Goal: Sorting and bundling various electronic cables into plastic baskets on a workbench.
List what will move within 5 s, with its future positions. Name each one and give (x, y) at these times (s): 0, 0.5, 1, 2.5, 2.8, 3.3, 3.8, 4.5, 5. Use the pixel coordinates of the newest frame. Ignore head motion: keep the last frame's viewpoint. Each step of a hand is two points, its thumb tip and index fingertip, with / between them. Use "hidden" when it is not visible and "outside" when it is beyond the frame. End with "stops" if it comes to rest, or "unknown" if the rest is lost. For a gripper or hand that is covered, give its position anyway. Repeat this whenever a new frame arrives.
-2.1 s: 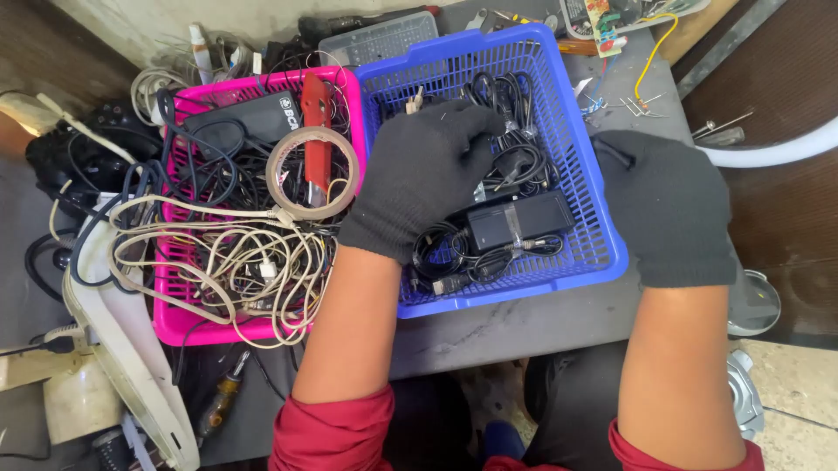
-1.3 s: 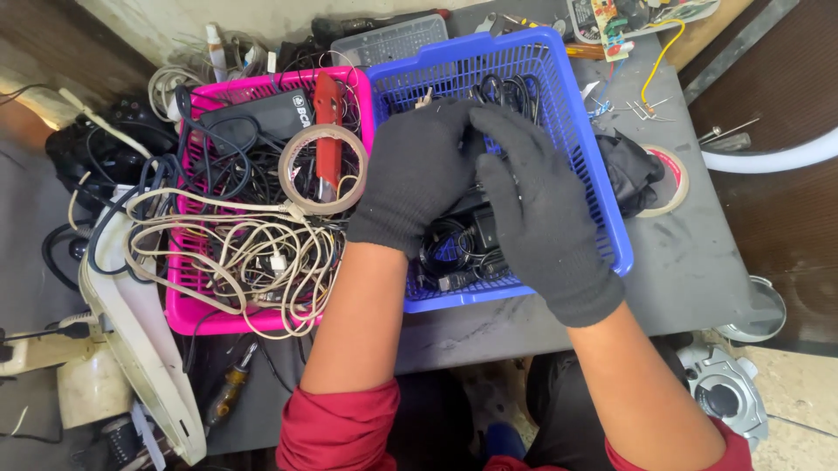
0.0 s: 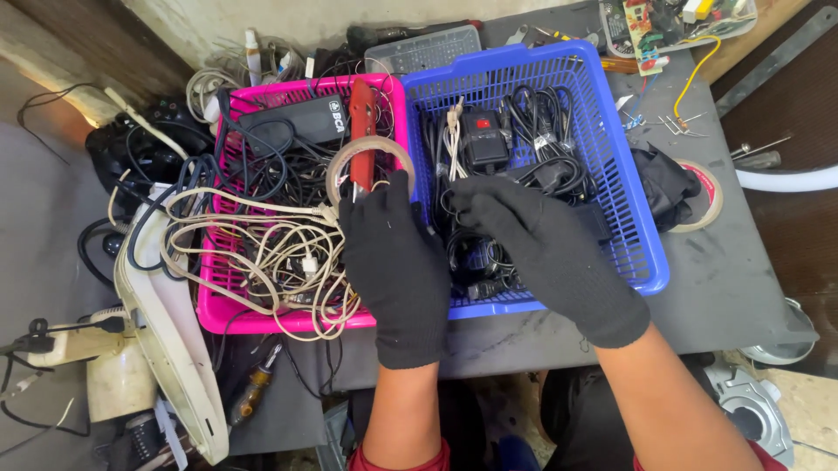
roll of clear brownish tape: (369, 177) (477, 160) (504, 194) (516, 209) (515, 208) (621, 123) (681, 119) (526, 181) (524, 177)
left hand: (408, 222)/(404, 177) (473, 240)/(507, 201) (530, 254)/(465, 179) (483, 220)/(482, 202) (475, 214)/(477, 205) (506, 220)/(499, 223) (486, 221)/(490, 185) (477, 230)/(477, 216) (382, 175)/(348, 180)
right hand: (481, 201)/(451, 187) (509, 168)/(483, 160) (513, 168)/(483, 155) (523, 176)/(499, 161) (524, 173)/(525, 206) (667, 118)/(670, 76) (729, 108)/(685, 84) (557, 153)/(541, 136) (552, 151)/(538, 137)

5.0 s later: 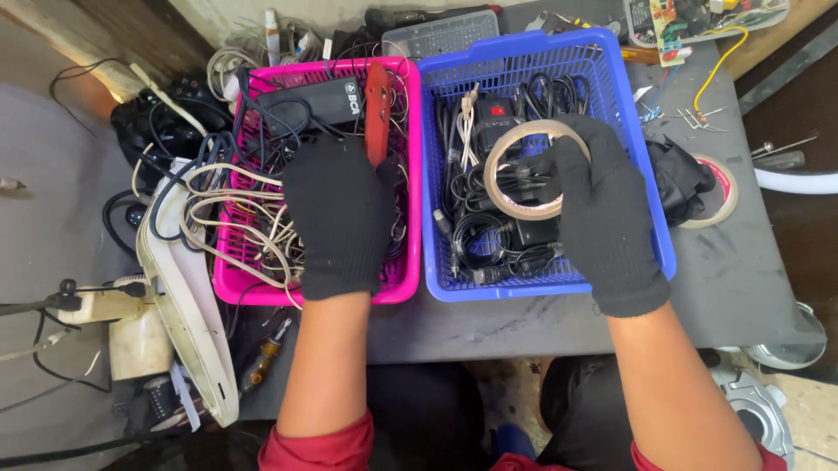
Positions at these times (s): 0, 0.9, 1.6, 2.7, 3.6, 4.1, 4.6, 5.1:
roll of clear brownish tape: (537, 169) (560, 154) (591, 121) (585, 150) (574, 170) (592, 161) stops
red utility knife: (377, 123) (387, 107) (508, 130) (534, 156) (532, 200) stops
short off-white USB cable: (268, 242) (268, 242) (268, 242) (268, 242) (313, 243) (321, 232) (300, 213) (514, 126)
left hand: (394, 162)/(360, 166) (401, 135)/(363, 142) (463, 123)/(462, 107) (481, 204)/(479, 191) (302, 243)/(284, 222) (361, 259)/(335, 249) (288, 239)/(272, 215) (504, 174)/(509, 157)
right hand: (566, 144)/(553, 129) (579, 136)/(574, 99) (653, 131)/(624, 75) (546, 194)/(545, 152) (570, 161)/(582, 200) (498, 183)/(486, 165) (484, 205)/(471, 182) (537, 145)/(508, 112)

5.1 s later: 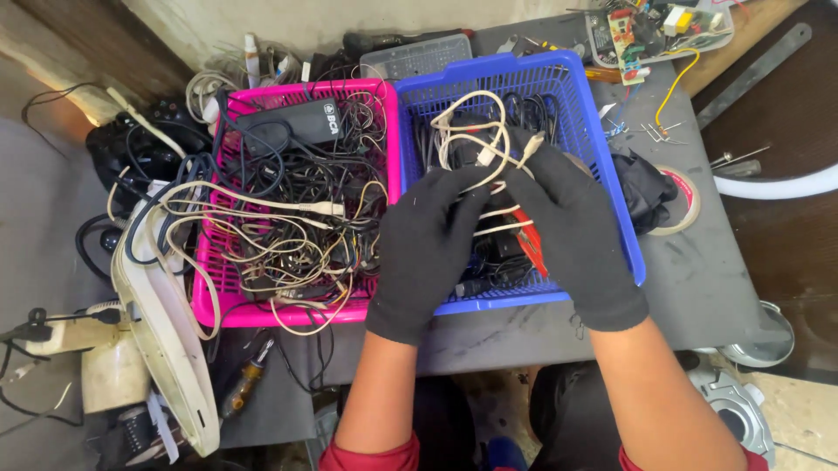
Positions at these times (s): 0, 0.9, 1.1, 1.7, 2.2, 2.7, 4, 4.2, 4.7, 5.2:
short off-white USB cable: (482, 150) (478, 186) (461, 185) (449, 173) (475, 162) (483, 167) (444, 174) (447, 181) (449, 193) (464, 200)
left hand: (480, 192)/(484, 175) (489, 219)/(470, 204) (453, 207)/(444, 172) (420, 189)/(431, 173) (397, 190)/(423, 172) (417, 189)/(430, 204) (355, 195)/(383, 219) (402, 195)/(416, 230) (390, 194)/(427, 226) (433, 199)/(461, 198)
right hand: (509, 164)/(482, 133) (511, 184)/(481, 143) (524, 176)/(505, 149) (509, 176)/(501, 142) (556, 151)/(557, 118) (575, 155)/(574, 114) (579, 152)/(572, 117) (504, 185)/(487, 150) (501, 191)/(490, 174) (502, 181)/(489, 182)

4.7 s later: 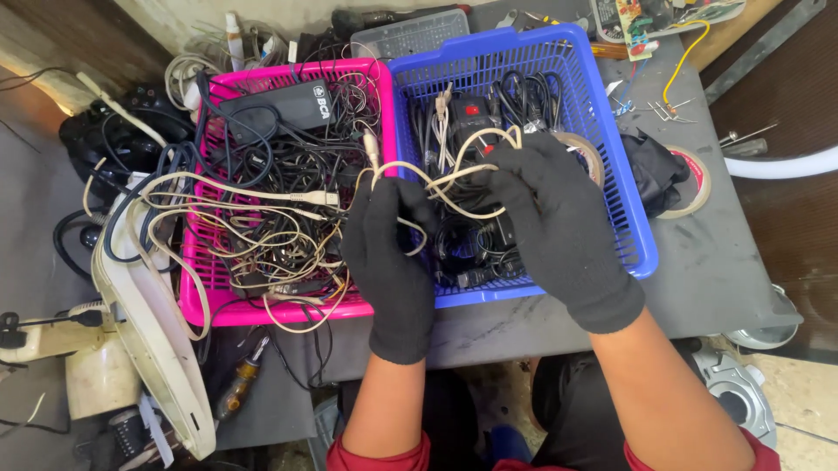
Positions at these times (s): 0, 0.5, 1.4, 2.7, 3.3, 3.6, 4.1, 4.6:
short off-white USB cable: (448, 181) (464, 188) (426, 179) (431, 178) (439, 167) (434, 161) (443, 182) (428, 178)
left hand: (384, 183)/(424, 216) (430, 187)/(460, 185) (345, 183)/(399, 200) (352, 185)/(397, 223) (377, 185)/(437, 223) (405, 207)/(404, 175) (376, 172)/(400, 155) (373, 155)/(390, 122)
right hand: (502, 177)/(489, 159) (503, 167)/(489, 168) (448, 226)/(441, 187) (492, 180)/(511, 220) (439, 270)/(438, 173) (461, 209)/(442, 177) (545, 193)/(529, 201) (494, 208)/(465, 205)

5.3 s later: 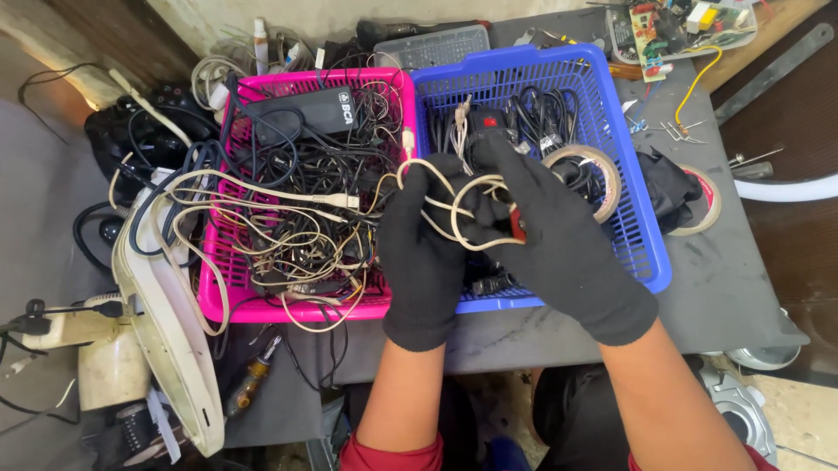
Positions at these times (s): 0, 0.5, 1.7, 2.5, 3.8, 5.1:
short off-white USB cable: (458, 205) (458, 203) (473, 186) (442, 193) (454, 166) (472, 163)
left hand: (409, 179)/(452, 167) (409, 171)/(436, 148) (471, 177)/(495, 146) (443, 192)/(449, 163) (485, 185)/(475, 130) (491, 186)/(491, 148)
right hand: (468, 232)/(485, 136) (496, 207)/(479, 184) (495, 188)/(495, 155) (482, 208)/(463, 167) (490, 217)/(484, 218) (498, 201)/(494, 196)

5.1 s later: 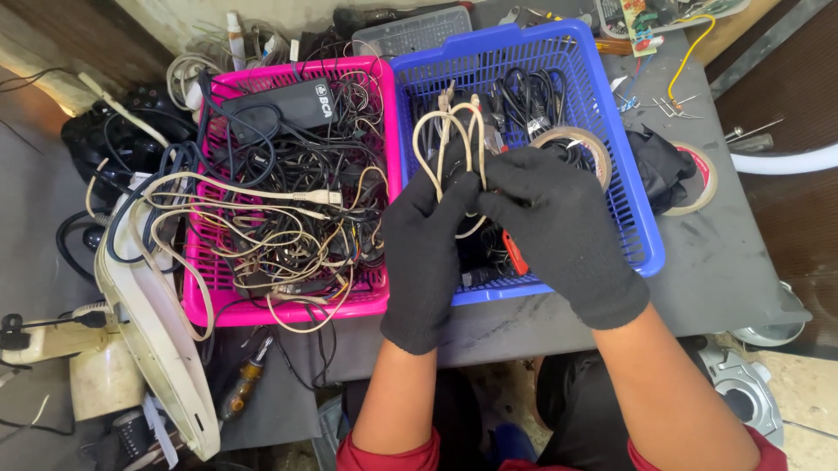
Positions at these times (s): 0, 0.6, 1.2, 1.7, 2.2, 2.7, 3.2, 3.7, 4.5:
short off-white USB cable: (452, 157) (459, 156) (452, 165) (441, 181) (425, 179) (433, 189) (430, 193) (404, 181) (414, 175)
left hand: (471, 180)/(470, 140) (468, 185)/(475, 150) (472, 178)/(479, 165) (457, 175)/(461, 194) (434, 172)/(436, 162) (431, 159)/(437, 160) (431, 178)/(451, 171) (425, 193)/(430, 157) (447, 181)/(430, 142)
right hand: (481, 194)/(476, 189) (488, 182)/(493, 190) (490, 194)/(473, 131) (493, 197)/(461, 162) (451, 221)/(458, 195) (471, 189)/(458, 175) (510, 186)/(465, 167) (432, 236)/(423, 188) (462, 227)/(451, 201)

